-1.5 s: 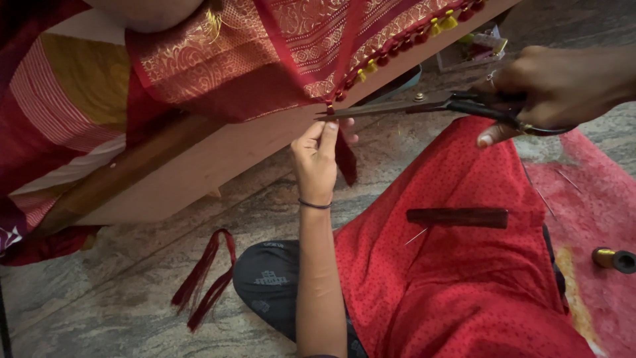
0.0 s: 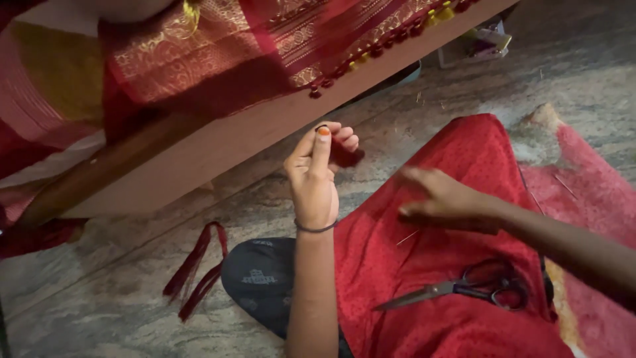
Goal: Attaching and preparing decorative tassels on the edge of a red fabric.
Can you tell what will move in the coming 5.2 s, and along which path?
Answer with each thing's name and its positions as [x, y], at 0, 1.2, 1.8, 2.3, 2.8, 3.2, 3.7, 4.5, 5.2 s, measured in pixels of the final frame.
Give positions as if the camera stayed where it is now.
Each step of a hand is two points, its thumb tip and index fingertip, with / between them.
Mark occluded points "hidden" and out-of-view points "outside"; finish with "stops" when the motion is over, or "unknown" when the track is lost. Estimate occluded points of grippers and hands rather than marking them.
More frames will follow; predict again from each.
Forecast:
red thread bundle with needle: [345, 155] [480, 151] stops
red and gold tasseled fabric: [278, 45] [271, 81] [301, 27] [302, 27] [303, 37] [301, 37] [300, 34] [301, 31] [307, 34]
left hand: [322, 133]/[338, 129] [309, 128]/[303, 125] [325, 95]/[313, 72] [335, 95]/[336, 85] [337, 103]/[338, 96] [327, 108]/[327, 90] [278, 110]/[309, 81] [317, 100]/[326, 99] [351, 95]/[353, 78]
right hand: [398, 210]/[392, 186] [487, 214]/[464, 177] unknown

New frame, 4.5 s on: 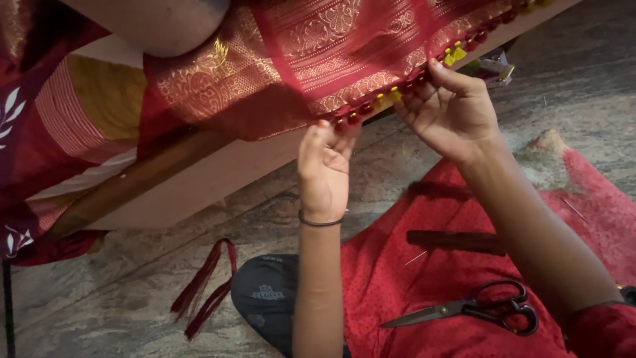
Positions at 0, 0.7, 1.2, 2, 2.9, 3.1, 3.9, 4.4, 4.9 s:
red and gold tasseled fabric: [310, 62] [315, 64] [311, 64] [314, 63] [312, 61] [313, 60] [319, 52] [321, 53] [324, 53]
left hand: [322, 125]/[331, 125] [355, 122]/[357, 107] [363, 118]/[355, 103] [348, 124]/[360, 107] [327, 133]/[363, 97] [325, 134]/[366, 99] [336, 126]/[378, 90] [338, 129]/[382, 94] [347, 126]/[390, 91]
right hand: [436, 60]/[419, 57] [385, 114]/[390, 91] [382, 105]/[378, 89] [430, 92]/[427, 88] [502, 40]/[486, 54] [546, 10]/[524, 15] [565, 8]/outside [570, 10]/outside [570, 10]/outside

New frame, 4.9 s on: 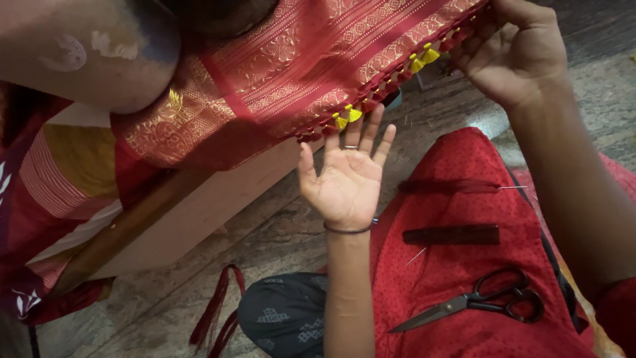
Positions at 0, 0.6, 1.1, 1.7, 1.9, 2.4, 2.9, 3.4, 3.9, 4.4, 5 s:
red thread bundle with needle: [448, 186] [448, 186] [448, 186] [448, 186] [448, 186] [448, 186] [448, 186] [459, 180] [460, 172] [384, 174] [312, 188]
left hand: [301, 148]/[337, 106] [368, 108]/[366, 102] [267, 165]/[294, 107] [267, 171]/[292, 143] [275, 163]/[291, 143] [309, 147]/[308, 141] [277, 169]/[296, 140] [259, 161]/[281, 134] [254, 155]/[263, 137] [277, 150]/[275, 163] [292, 154]/[292, 155]
right hand: outside outside outside [430, 145]/[428, 143] [490, 270]/[498, 265] [535, 302]/[516, 294] [509, 294]/[502, 282] [527, 180]/[525, 170] [534, 175]/[535, 170] [388, 144]/[377, 133] [319, 158]/[321, 159]

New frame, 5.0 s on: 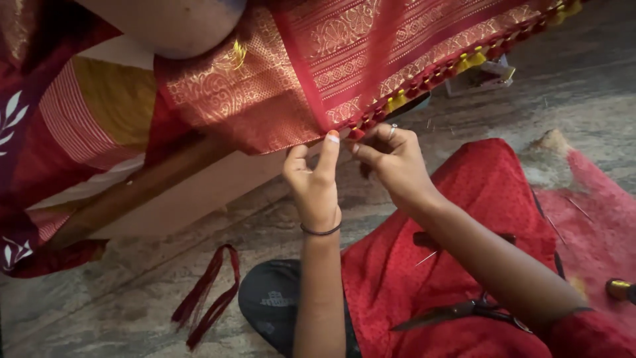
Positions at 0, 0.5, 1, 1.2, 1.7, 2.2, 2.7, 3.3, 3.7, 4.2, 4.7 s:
red thread bundle with needle: [366, 169] hidden hidden hidden [355, 167] hidden hidden [348, 161] [347, 165] [352, 164] [367, 156]
red and gold tasseled fabric: [330, 68] [325, 70] [327, 70] [328, 70] [329, 69] [329, 68] [328, 71] [327, 70] [342, 61] [342, 61] [352, 62]
left hand: [331, 137]/[331, 138] [328, 139]/[327, 148] [328, 137]/[332, 129] [328, 137]/[332, 131] [326, 137]/[326, 129] [328, 136]/[328, 145] [327, 137]/[326, 128] [328, 136]/[325, 126] [321, 118]/[331, 124] [321, 111]/[339, 130] [357, 140]/[356, 121]
right hand: [355, 146]/[356, 148] [351, 145]/[350, 144] [353, 147]/[351, 145] [353, 146]/[352, 143] [345, 147]/[341, 139] [349, 147]/[349, 145] [349, 149]/[352, 150] [349, 146]/[373, 112] [344, 141]/[340, 133] [348, 144]/[343, 139] [366, 127]/[364, 124]

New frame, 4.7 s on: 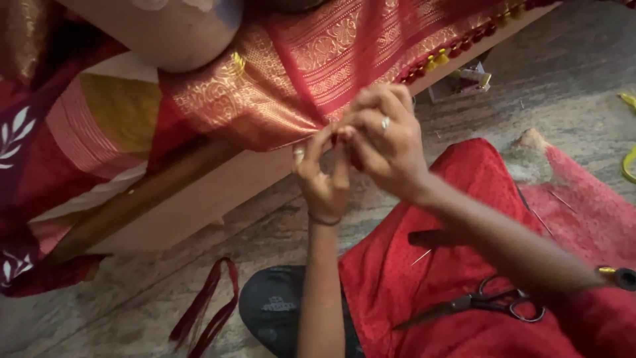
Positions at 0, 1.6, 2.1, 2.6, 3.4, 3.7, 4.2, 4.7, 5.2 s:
dark brown comb: [437, 239] [437, 239] [437, 239] [437, 239] [437, 239] [437, 239] [454, 235] [372, 166] [358, 147]
red thread bundle with needle: [348, 149] [331, 66] [325, 75] [328, 143] [339, 175] [323, 161] [352, 161] [335, 175] [339, 164]
red and gold tasseled fabric: [328, 68] [318, 67] [314, 70] [313, 70] [314, 75] [313, 75] [314, 77] [313, 77] [318, 72]
left hand: [339, 140]/[337, 122] [325, 134]/[342, 120] [323, 135]/[338, 123] [328, 138]/[312, 119] [324, 151]/[313, 169] [320, 164]/[306, 148] [322, 141]/[329, 137] [316, 137]/[324, 137] [316, 134]/[325, 132]
right hand: [346, 125]/[344, 123] outside/[397, 9] unknown

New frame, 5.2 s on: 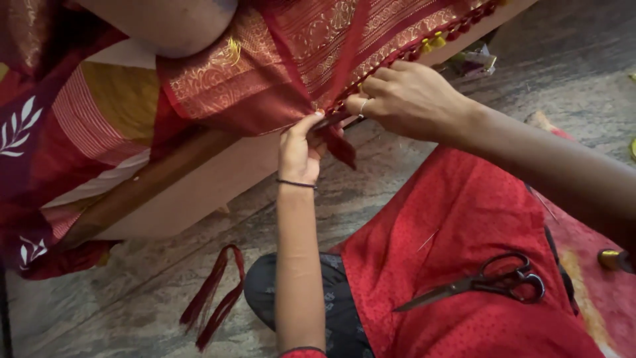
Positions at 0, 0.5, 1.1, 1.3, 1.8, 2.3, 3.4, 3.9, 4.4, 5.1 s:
dark brown comb: [348, 111] [402, 130] [401, 120] [396, 126] [424, 180] [453, 244] stops
red thread bundle with needle: [339, 145] [339, 145] [334, 151] [336, 149] [341, 158] [342, 159] hidden [358, 148] [355, 147] [351, 155]
red and gold tasseled fabric: [318, 52] [312, 55] [310, 58] [310, 59] [315, 63] [312, 62] [332, 46] [381, 15] [354, 25] [325, 36]
left hand: [316, 115]/[325, 113] [319, 118]/[320, 110] [320, 121]/[325, 116] [319, 121]/[326, 118] [325, 125]/[339, 127] [330, 140]/[340, 135] [346, 122]/[347, 119] [348, 126]/[352, 122] [344, 126]/[345, 122] [335, 122]/[341, 123]
right hand: [371, 109]/[359, 102] [372, 128]/[364, 125] [362, 115]/[358, 116] [363, 126]/[355, 127] [408, 185]/[389, 180] [343, 132]/[335, 128] [377, 106]/[381, 96] [279, 44]/[273, 38] [267, 56]/[261, 50] [323, 102]/[323, 105]

